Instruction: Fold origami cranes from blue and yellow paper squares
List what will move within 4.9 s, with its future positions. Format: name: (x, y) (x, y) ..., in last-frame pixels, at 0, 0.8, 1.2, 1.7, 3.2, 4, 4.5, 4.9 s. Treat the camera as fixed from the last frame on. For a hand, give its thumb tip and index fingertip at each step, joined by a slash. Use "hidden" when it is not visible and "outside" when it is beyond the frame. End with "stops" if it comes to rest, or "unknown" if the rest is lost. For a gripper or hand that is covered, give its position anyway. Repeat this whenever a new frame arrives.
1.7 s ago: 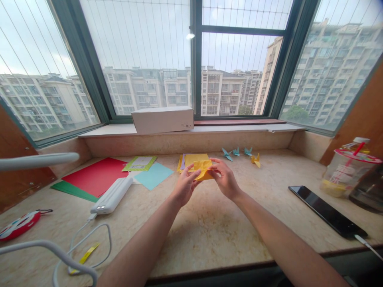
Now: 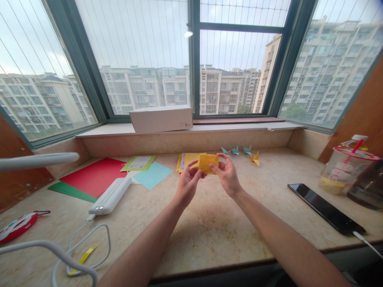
partly folded yellow origami paper: (208, 163) (208, 165) (206, 174) (205, 175) (205, 171) (201, 172) stops
left hand: (203, 170)/(199, 163) (202, 169)/(204, 171) (201, 171)/(201, 172) (199, 171)/(201, 169) (204, 174)/(203, 182) (202, 172)/(201, 175) stops
right hand: (211, 164)/(217, 156) (211, 164)/(212, 162) (207, 172)/(209, 164) (212, 170)/(210, 168) (210, 165)/(209, 166) (204, 172)/(201, 169) (208, 168)/(205, 171) (203, 178)/(200, 167)

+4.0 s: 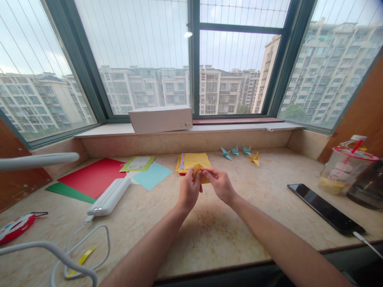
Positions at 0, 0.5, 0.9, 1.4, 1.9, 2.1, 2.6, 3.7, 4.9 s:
partly folded yellow origami paper: (201, 172) (202, 171) (201, 171) (206, 173) (200, 171) (200, 171) (201, 171) (204, 173) (205, 165)
left hand: (202, 172)/(201, 176) (202, 169)/(201, 177) (203, 171)/(202, 178) (204, 172)/(204, 178) (195, 167)/(201, 172) (197, 167)/(202, 171) (203, 174)/(202, 169) (203, 175)/(198, 163) (192, 163)/(201, 169)
right hand: (205, 173)/(201, 170) (208, 168)/(205, 171) (203, 178)/(200, 167) (210, 167)/(205, 165) (204, 180)/(201, 180) (206, 178)/(206, 180) (208, 173)/(207, 175) (216, 167)/(212, 164) (218, 166)/(215, 164)

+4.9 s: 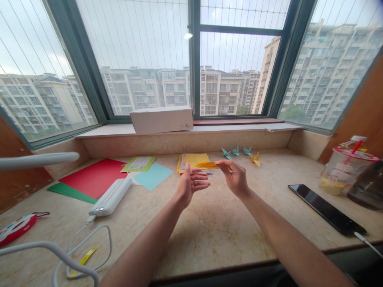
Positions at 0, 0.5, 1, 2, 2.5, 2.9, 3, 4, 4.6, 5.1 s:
partly folded yellow origami paper: (206, 165) (201, 172) (201, 171) (205, 171) (200, 171) (201, 170) (201, 168) (203, 173) (209, 171) (213, 168)
left hand: (193, 163)/(202, 169) (200, 169)/(201, 165) (197, 167)/(202, 165) (202, 172)/(201, 162) (200, 172)/(200, 165) (203, 172)/(203, 166) (205, 172)/(203, 165) (205, 175)/(204, 167) (202, 174)/(206, 167) (207, 176)/(211, 170)
right hand: (219, 166)/(216, 165) (205, 185)/(203, 174) (204, 181)/(200, 173) (202, 180)/(201, 168) (204, 180)/(198, 174) (204, 175)/(204, 177) (204, 173)/(203, 176) (208, 175)/(204, 174) (212, 167)/(215, 163) (218, 166)/(222, 160)

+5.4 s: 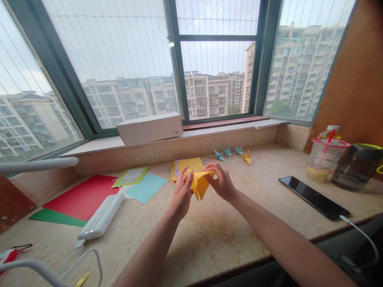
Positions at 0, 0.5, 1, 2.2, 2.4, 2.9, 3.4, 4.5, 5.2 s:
partly folded yellow origami paper: (200, 183) (202, 183) (203, 183) (193, 182) (194, 178) (195, 175) (199, 170) (202, 177) (202, 168)
left hand: (192, 174)/(191, 168) (200, 178)/(203, 171) (210, 185)/(206, 175) (198, 180)/(198, 174) (199, 182)/(196, 171) (199, 180)/(201, 174) (201, 179)/(204, 175) (198, 178)/(203, 183) (197, 179)/(199, 189)
right hand: (204, 175)/(206, 170) (203, 173)/(204, 168) (203, 173)/(203, 169) (201, 188)/(197, 188) (199, 185)/(198, 181) (202, 181)/(200, 181) (201, 174)/(204, 171) (208, 174)/(203, 173) (202, 174)/(206, 159)

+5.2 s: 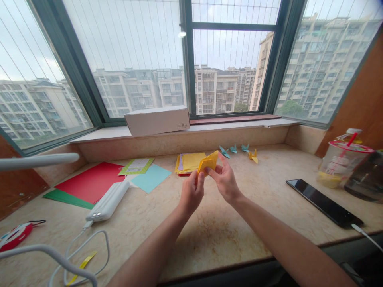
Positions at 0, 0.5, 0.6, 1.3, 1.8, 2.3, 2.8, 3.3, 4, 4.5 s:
partly folded yellow origami paper: (208, 163) (210, 164) (209, 164) (203, 164) (204, 161) (202, 163) (200, 165) (201, 164) (199, 166) (202, 165)
left hand: (203, 173)/(203, 183) (202, 172)/(206, 183) (204, 172)/(207, 183) (203, 171)/(209, 179) (207, 172)/(211, 176) (204, 172)/(205, 177) (199, 170)/(200, 183) (199, 170)/(202, 182) (196, 168)/(199, 175) (207, 175)/(203, 177)
right hand: (207, 168)/(212, 153) (209, 165)/(209, 166) (209, 165)/(210, 166) (207, 170)/(207, 158) (207, 169)/(209, 160) (205, 170)/(208, 168) (203, 176)/(199, 173) (203, 174)/(204, 167) (200, 179)/(199, 171) (207, 169)/(207, 162)

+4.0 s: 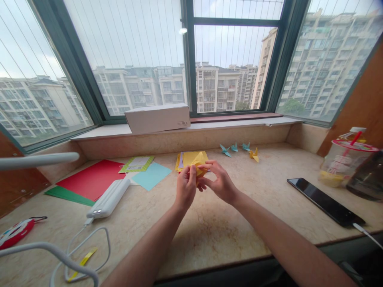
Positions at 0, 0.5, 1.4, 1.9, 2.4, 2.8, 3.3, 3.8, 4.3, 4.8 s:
partly folded yellow origami paper: (199, 164) (203, 164) (199, 174) (199, 172) (205, 172) (205, 173) (207, 176) (210, 171) (211, 170) (208, 163)
left hand: (197, 166)/(199, 173) (207, 173)/(204, 175) (194, 167)/(200, 170) (193, 166)/(201, 167) (205, 172)/(208, 171) (206, 174)/(208, 172) (206, 179)/(209, 171) (205, 171)/(210, 166) (212, 179)/(213, 168) (210, 177)/(209, 176)
right hand: (200, 177)/(200, 169) (208, 167)/(208, 161) (203, 180)/(196, 169) (203, 177)/(203, 179) (211, 165)/(213, 165) (207, 169)/(210, 165) (208, 174)/(209, 172) (217, 159)/(212, 160) (218, 156)/(218, 155) (212, 162)/(211, 157)

